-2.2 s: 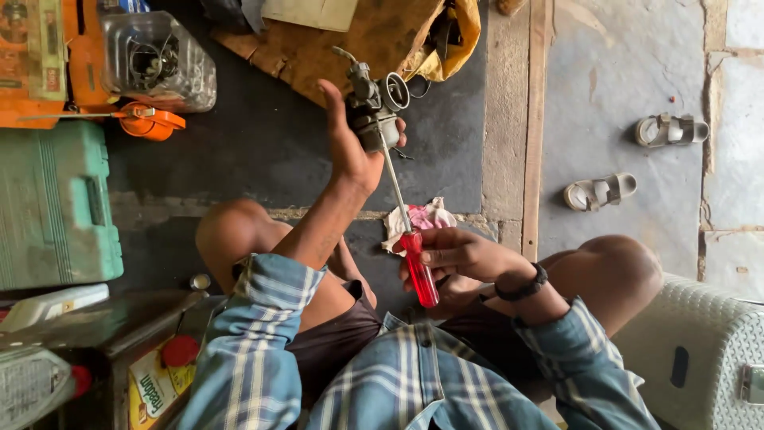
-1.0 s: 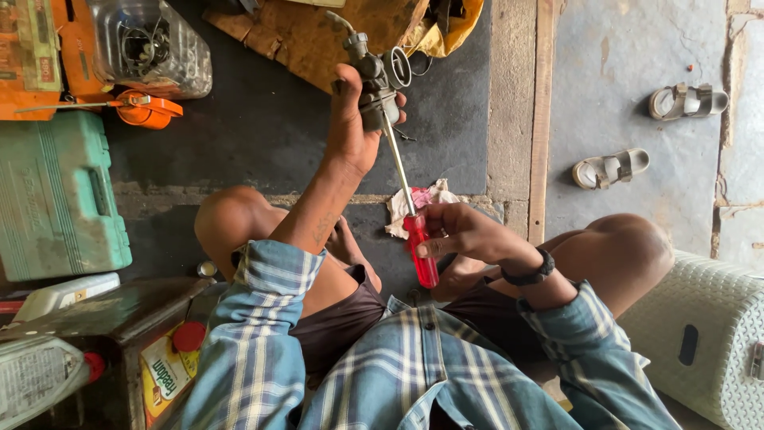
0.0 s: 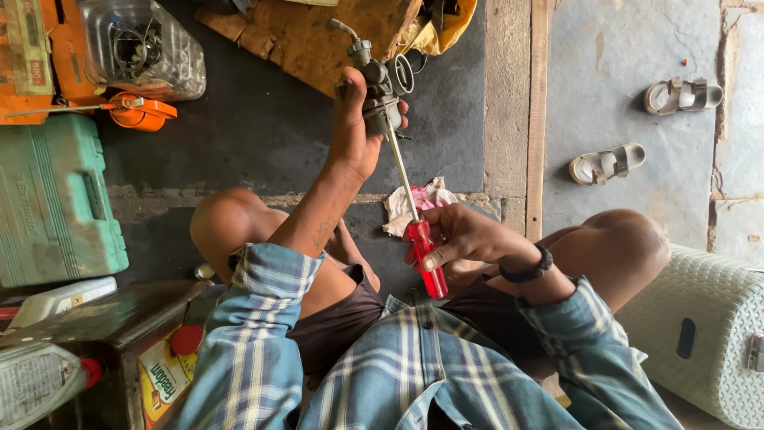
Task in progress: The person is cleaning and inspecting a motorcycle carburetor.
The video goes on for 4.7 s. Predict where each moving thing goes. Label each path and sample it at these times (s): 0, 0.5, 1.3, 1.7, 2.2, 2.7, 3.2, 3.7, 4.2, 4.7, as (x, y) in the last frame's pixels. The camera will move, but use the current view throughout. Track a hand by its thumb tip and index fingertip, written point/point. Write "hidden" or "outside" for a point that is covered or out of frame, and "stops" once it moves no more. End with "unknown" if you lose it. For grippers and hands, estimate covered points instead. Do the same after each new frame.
right hand: (424, 268)/(411, 245) (422, 270)/(403, 253) (426, 277)/(396, 249) (423, 278)/(400, 254) (423, 280)/(395, 254) (425, 278)/(397, 261) (424, 277)/(395, 256) (424, 273)/(395, 255) (425, 273)/(398, 258) (427, 280)/(404, 261)

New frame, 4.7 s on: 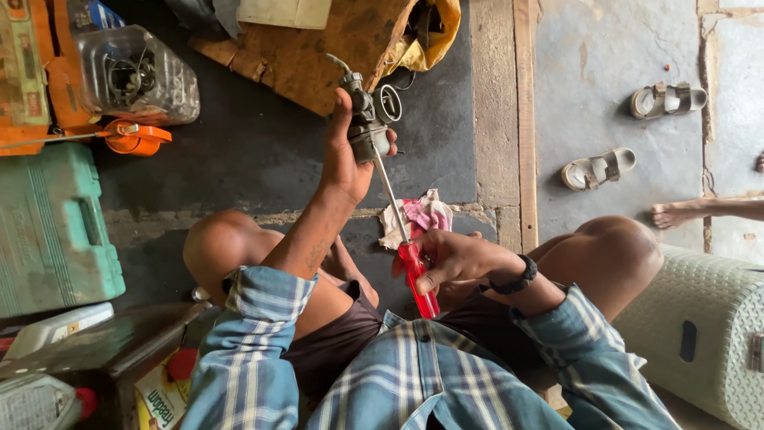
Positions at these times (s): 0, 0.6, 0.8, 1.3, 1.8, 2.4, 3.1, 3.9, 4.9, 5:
right hand: (420, 293)/(398, 275) (418, 294)/(392, 271) (414, 294)/(397, 282) (415, 296)/(389, 273) (415, 289)/(389, 270) (413, 288)/(389, 267) (414, 289)/(397, 273) (411, 281)/(385, 265) stops

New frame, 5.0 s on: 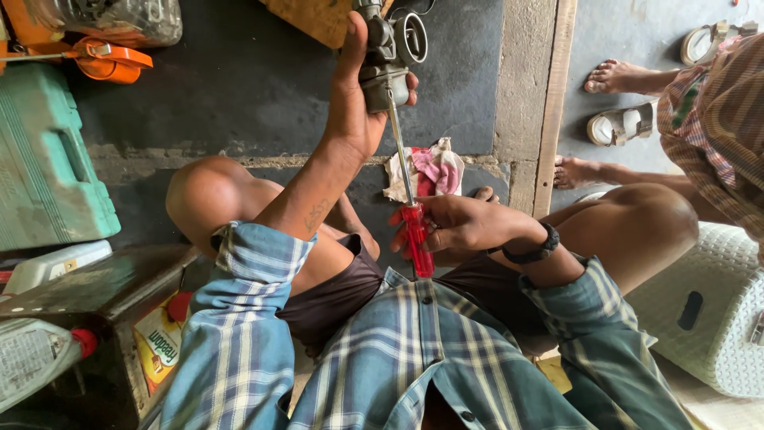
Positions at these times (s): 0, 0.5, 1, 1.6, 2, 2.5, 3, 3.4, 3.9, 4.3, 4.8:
right hand: (422, 247)/(390, 224) (423, 246)/(390, 224) (424, 247)/(391, 223) (422, 244)/(390, 221) (417, 251)/(400, 233) (423, 259)/(407, 241) (423, 257)/(407, 240) (423, 256)/(408, 240) (423, 257)/(408, 241) (423, 257)/(407, 239) (425, 268)/(404, 244)

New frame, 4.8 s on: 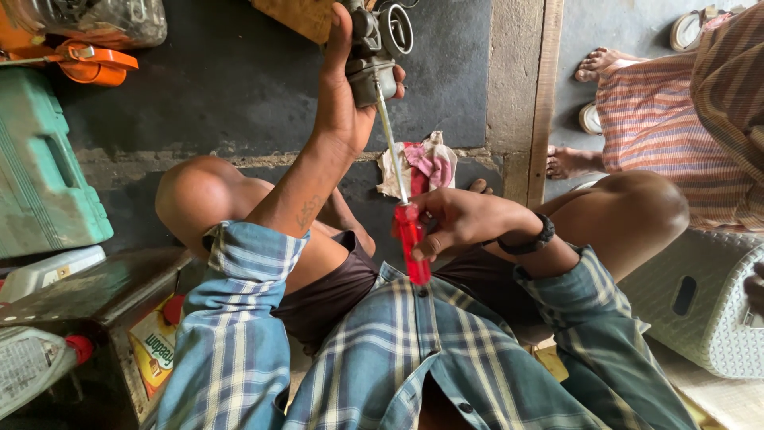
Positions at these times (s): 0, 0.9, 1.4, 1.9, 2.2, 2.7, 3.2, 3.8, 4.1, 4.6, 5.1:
right hand: (418, 261)/(397, 238) (417, 257)/(396, 225) (413, 261)/(393, 243) (418, 263)/(405, 252) (418, 254)/(385, 221) (417, 251)/(398, 234) (415, 259)/(405, 243) (416, 260)/(395, 235) (415, 259)/(389, 240) (412, 248)/(393, 243) (416, 259)/(398, 241)

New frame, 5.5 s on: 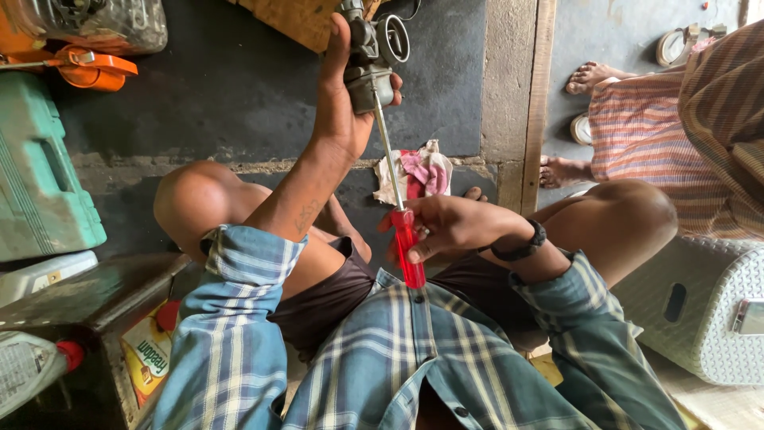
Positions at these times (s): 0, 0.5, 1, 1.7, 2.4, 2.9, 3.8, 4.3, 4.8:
grey metal carburetor: (369, 56) (368, 56) (366, 58) (356, 63) (349, 52) (346, 56) (360, 55) (368, 61) (369, 61)
red-handled screwdriver: (396, 190) (395, 190) (404, 192) (397, 189) (409, 174) (416, 131) (385, 118) stops
left hand: (329, 31)/(377, 40) (326, 29)/(375, 38) (327, 35)/(373, 39) (317, 37)/(362, 47) (302, 27)/(353, 35) (298, 31)/(350, 33) (318, 27)/(358, 29) (334, 40)/(362, 35) (336, 38)/(363, 39)
right hand: (408, 263)/(379, 233) (417, 261)/(379, 234) (412, 257)/(398, 237) (408, 243)/(397, 229) (405, 206)/(400, 209) (404, 143)/(403, 135) (387, 82)/(393, 80) (378, 88)/(388, 76) (378, 90)/(389, 75)

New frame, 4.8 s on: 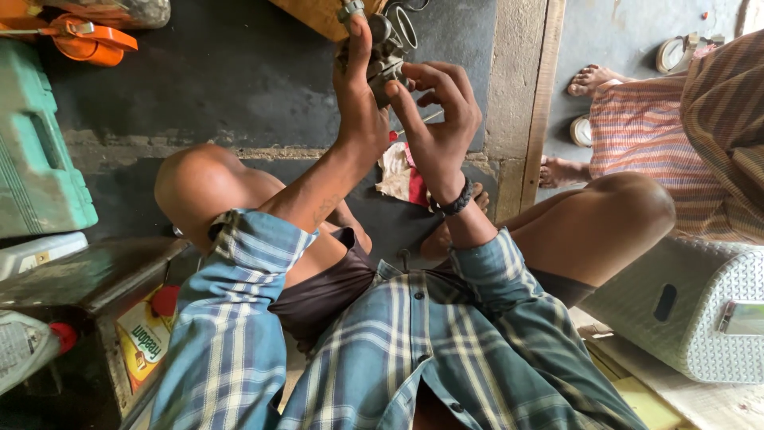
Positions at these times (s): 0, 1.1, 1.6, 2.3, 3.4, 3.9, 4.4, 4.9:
grey metal carburetor: (383, 55) (376, 6) (371, 11) (378, 27) (374, 24) (373, 21) stops
left hand: (351, 29)/(377, 32) outside outside outside/(360, 3) outside outside outside outside
right hand: (391, 85)/(404, 70) (380, 40)/(397, 30) (377, 50)/(394, 36) (385, 56)/(399, 50) (394, 45)/(402, 45) (394, 42)/(403, 47) (390, 41)/(404, 39) (389, 42)/(396, 40)

